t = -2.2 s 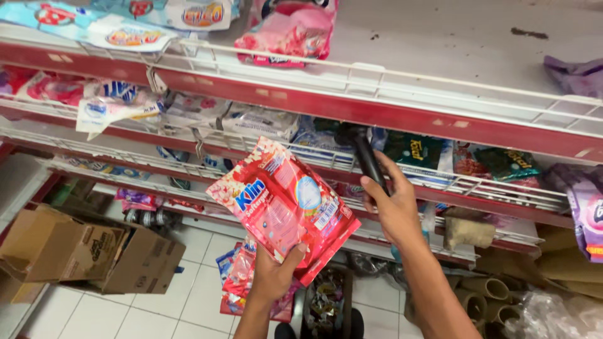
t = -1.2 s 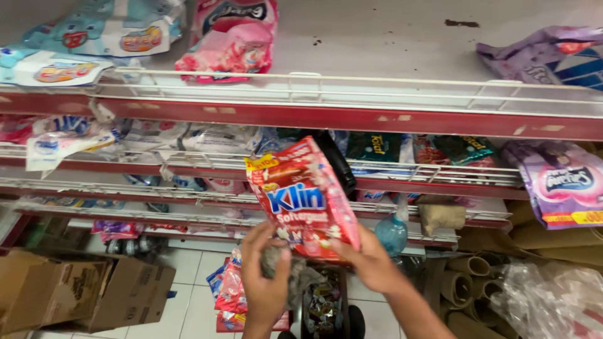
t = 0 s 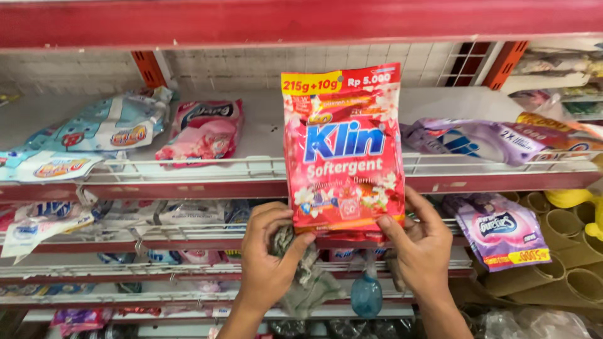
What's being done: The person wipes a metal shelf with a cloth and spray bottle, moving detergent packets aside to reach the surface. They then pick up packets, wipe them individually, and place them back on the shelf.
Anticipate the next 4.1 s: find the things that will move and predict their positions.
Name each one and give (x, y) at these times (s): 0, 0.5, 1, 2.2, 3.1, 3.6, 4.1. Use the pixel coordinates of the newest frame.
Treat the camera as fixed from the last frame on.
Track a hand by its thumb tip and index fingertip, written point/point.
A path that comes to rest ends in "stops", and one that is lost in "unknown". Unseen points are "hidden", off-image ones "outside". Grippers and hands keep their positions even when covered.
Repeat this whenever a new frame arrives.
red So Klin detergent packet: (344, 153) (360, 134) (358, 116) hidden hidden hidden hidden
green checkered cloth: (303, 278) (325, 219) (324, 236) outside outside outside outside
left hand: (310, 235)/(291, 211) (323, 162)/(315, 153) (345, 166)/(329, 145) outside outside outside outside
right hand: (384, 221)/(399, 188) (399, 173)/(414, 149) (380, 163)/(392, 143) outside outside outside outside

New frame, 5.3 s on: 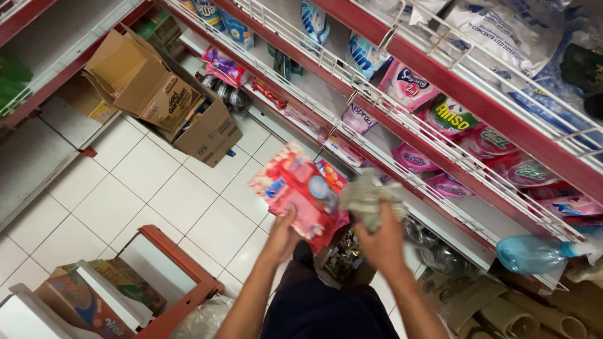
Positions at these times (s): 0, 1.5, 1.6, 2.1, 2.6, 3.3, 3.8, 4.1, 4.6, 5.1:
red So Klin detergent packet: (300, 195) (309, 179) (303, 185) (312, 173) (307, 203) (335, 207) (401, 170) (407, 161) (352, 190) (416, 259)
black barcode scanner: outside outside outside outside outside outside outside (540, 134) (486, 234) (489, 314)
green checkered cloth: (371, 199) (340, 218) (343, 231) (360, 205) (389, 217) (329, 265) hidden hidden hidden hidden
left hand: (292, 205)/(304, 199) (311, 213)/(326, 201) (300, 205)/(328, 204) (316, 211)/(338, 208) (301, 195)/(325, 189) (352, 213)/(352, 203) (445, 228)/(438, 183) (459, 225)/(453, 184) (373, 229)/(368, 201) (448, 284)/(448, 252)
right hand: (358, 221)/(372, 199) (327, 247)/(333, 222) (338, 262)/(334, 236) (326, 241)/(332, 207) (398, 232)/(407, 220) (412, 248)/(406, 230) outside/(565, 216) outside/(595, 181) (463, 257)/(481, 237) (465, 326)/(477, 332)

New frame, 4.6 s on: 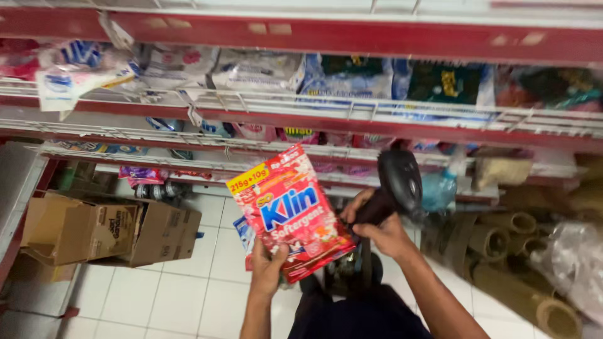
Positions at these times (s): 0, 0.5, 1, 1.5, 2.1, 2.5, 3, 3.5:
red So Klin detergent packet: (290, 213) (385, 237) (502, 252) (540, 290) (505, 255) (472, 245) (406, 203) (412, 192)
black barcode scanner: (394, 188) (451, 250) (558, 318) outside outside outside (443, 268) (483, 266)
green checkered cloth: hidden hidden hidden hidden hidden hidden (395, 245) (342, 230)
left hand: (287, 245)/(276, 223) (368, 252)/(359, 225) (497, 299)/(500, 291) (527, 324)/(521, 288) (503, 293)/(493, 268) (472, 280)/(462, 255) (399, 254)/(406, 235) (354, 246)/(356, 218)
right hand: (354, 227)/(356, 203) (405, 277)/(417, 276) (501, 331)/(521, 316) outside outside outside/(522, 333) (399, 272)/(411, 253) (426, 268)/(448, 231)

